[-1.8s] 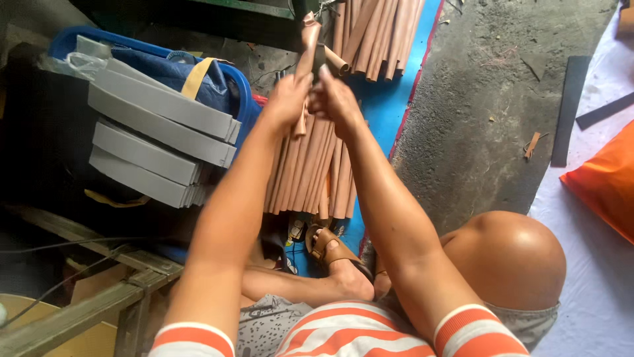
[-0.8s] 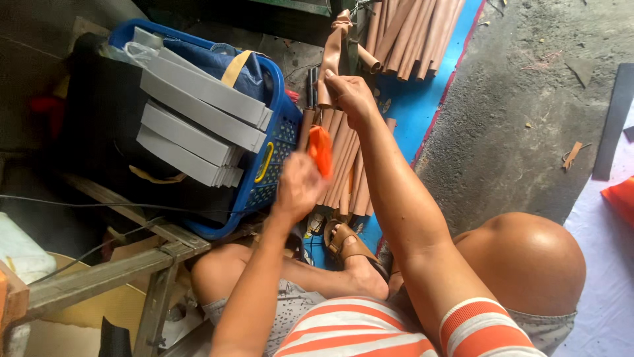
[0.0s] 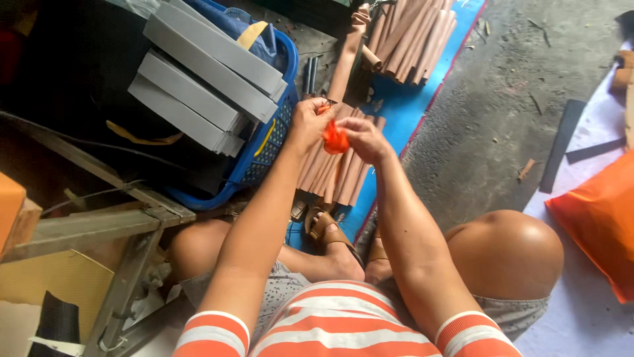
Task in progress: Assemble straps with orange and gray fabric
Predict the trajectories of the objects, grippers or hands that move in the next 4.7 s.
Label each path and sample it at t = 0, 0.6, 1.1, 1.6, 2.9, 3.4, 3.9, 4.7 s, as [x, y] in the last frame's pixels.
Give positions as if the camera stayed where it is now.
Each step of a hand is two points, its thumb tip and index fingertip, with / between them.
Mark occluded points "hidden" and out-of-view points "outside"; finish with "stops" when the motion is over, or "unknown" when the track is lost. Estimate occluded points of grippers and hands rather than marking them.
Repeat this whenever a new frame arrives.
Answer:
orange fabric piece on wire: [335, 138] [319, 144] [337, 118] [324, 153] [341, 147] [349, 154] [352, 153] [354, 146]
gray strip: hidden hidden [212, 47] [338, 56] [351, 163] [355, 177] [339, 161] [358, 172]
left hand: [341, 107]/[338, 112] [344, 118]/[341, 108] [326, 107]/[323, 99] [345, 119]/[344, 109] [355, 123]/[357, 113] [356, 124]/[358, 126] [357, 123]/[354, 120] [360, 118]/[354, 116]
right hand: [331, 134]/[330, 129] [307, 137]/[317, 134] [250, 80]/[248, 56] [319, 110]/[329, 83] [350, 129]/[357, 132] [351, 123]/[352, 129] [357, 125]/[357, 139] [346, 154]/[354, 157]

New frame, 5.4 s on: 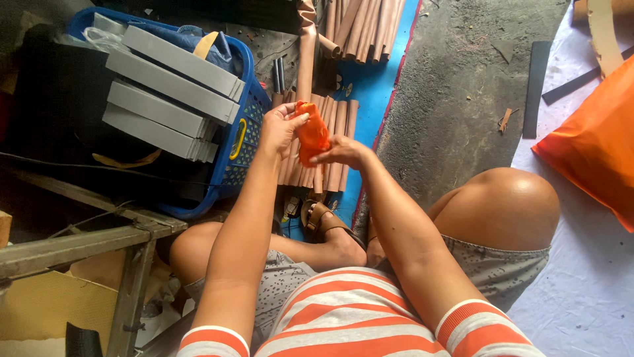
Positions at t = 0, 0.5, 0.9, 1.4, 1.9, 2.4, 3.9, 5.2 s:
tan leather sleeve: [307, 53] [307, 53] [307, 53] [307, 53] [300, 63] [296, 62] [271, 136] [251, 191]
orange fabric piece on wire: [312, 134] [314, 139] [309, 135] [304, 141] [290, 160] [286, 166] hidden hidden
gray strip: hidden hidden hidden [318, 176] [301, 203] [301, 201] hidden hidden
left hand: [310, 114]/[301, 102] [302, 109]/[300, 107] [309, 121]/[294, 116] [312, 115]/[305, 129] [297, 132]/[298, 138] [296, 127]/[297, 133] [289, 194]/[291, 196] [273, 241]/[278, 250]
right hand: [308, 155]/[313, 148] [309, 122]/[313, 121] [303, 129]/[306, 125] [301, 132]/[304, 135] [297, 117]/[295, 118] [296, 119]/[294, 120] [282, 192]/[292, 190] [283, 227]/[281, 231]

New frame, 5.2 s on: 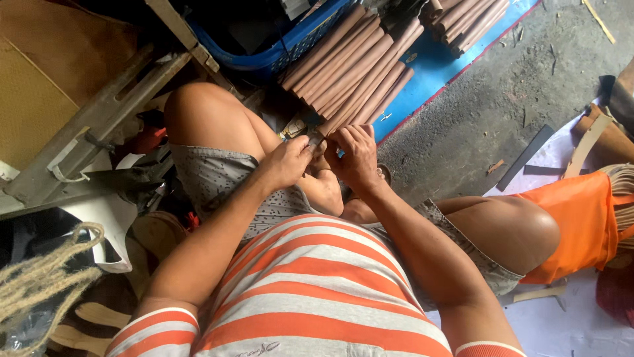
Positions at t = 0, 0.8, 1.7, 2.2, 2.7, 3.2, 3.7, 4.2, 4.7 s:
tan leather sleeve: [369, 84] [359, 88] [358, 85] [363, 84] [352, 85] [348, 90] [319, 116] [265, 140] [440, 152]
left hand: [312, 149]/[307, 160] [305, 148]/[306, 129] [304, 143]/[311, 139] [315, 134]/[309, 142] [307, 135]/[303, 145] [299, 135]/[297, 144] [267, 170]/[267, 181] [182, 182]/[186, 185] [358, 70]/[354, 59]
right hand: [331, 142]/[331, 144] [319, 150]/[320, 154] [322, 122]/[330, 122] [333, 92]/[336, 104] [377, 40]/[373, 52] [381, 34]/[377, 54] [350, 65]/[351, 79] [331, 113]/[317, 111] [515, 220]/[523, 213]

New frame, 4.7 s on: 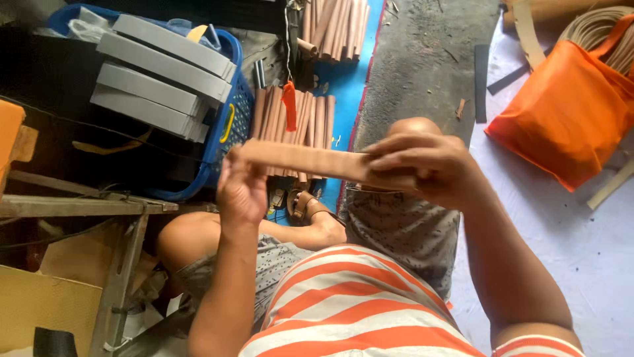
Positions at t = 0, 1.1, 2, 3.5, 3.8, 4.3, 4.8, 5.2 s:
tan leather sleeve: [322, 163] [357, 133] [397, 163] [394, 161] [385, 157] stops
left hand: [235, 153]/[234, 146] [327, 95]/[312, 71] [355, 167]/[355, 177] [349, 162]/[345, 168] [328, 150]/[325, 155] [282, 145]/[279, 150] [317, 143]/[313, 149] [309, 146]/[310, 153]
right hand: [380, 178]/[366, 175] [390, 180]/[405, 137] [440, 152]/[447, 158] [440, 154]/[440, 156] [447, 154]/[451, 154] [520, 145]/[519, 147] [461, 145]/[456, 147] [471, 145]/[465, 151]

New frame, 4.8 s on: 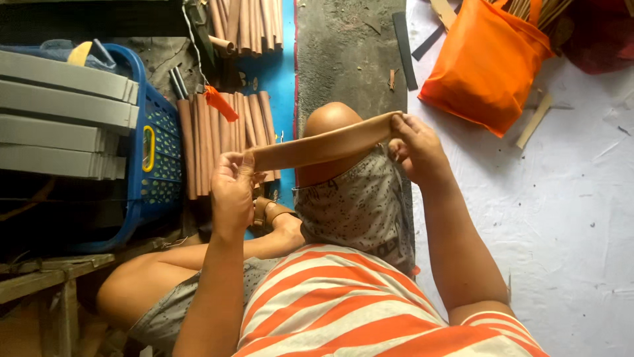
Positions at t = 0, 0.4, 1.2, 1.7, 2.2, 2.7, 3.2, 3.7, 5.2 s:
tan leather sleeve: [322, 147] [325, 146] [331, 141] [329, 142] [339, 147] [344, 163] [327, 160] [324, 147] [256, 167]
left hand: [249, 151]/[246, 158] [240, 155]/[244, 162] [248, 153]/[253, 162] [256, 150]/[265, 162] [227, 161]/[228, 169] [273, 190]/[276, 185] [244, 180]/[249, 191] [260, 158]/[262, 174] [196, 243]/[184, 137]
right hand: [394, 120]/[391, 122] [403, 118]/[399, 125] [408, 118]/[409, 127] [395, 118]/[390, 128] [422, 115]/[414, 132] [419, 127]/[411, 141] [407, 137]/[403, 152] [386, 132]/[383, 148] [360, 120]/[363, 143]

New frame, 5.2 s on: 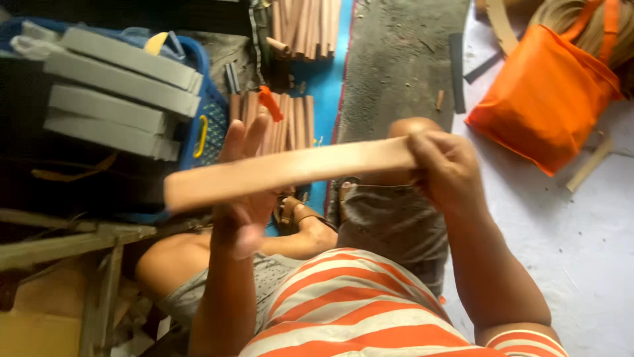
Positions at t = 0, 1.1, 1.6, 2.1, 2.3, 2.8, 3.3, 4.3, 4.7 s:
tan leather sleeve: [302, 167] [259, 166] [163, 129] [151, 41] outside outside hidden hidden hidden
rolled tan leather tube: hidden hidden hidden hidden [281, 142] [281, 142] [281, 142] [292, 122] [319, 98]
left hand: [246, 232]/[247, 129] [243, 126]/[236, 122] [92, 88]/[96, 86] [198, 90]/[202, 74] outside outside [197, 113]/[195, 114] [301, 155]/[296, 156] [285, 131]/[278, 122]
right hand: [415, 136]/[413, 159] [239, 155]/[255, 167] [257, 172]/[260, 187] [261, 162]/[252, 119] [272, 164]/[263, 132] [291, 167]/[278, 142] [300, 178]/[298, 163] [313, 155]/[325, 150] [302, 86]/[305, 86]

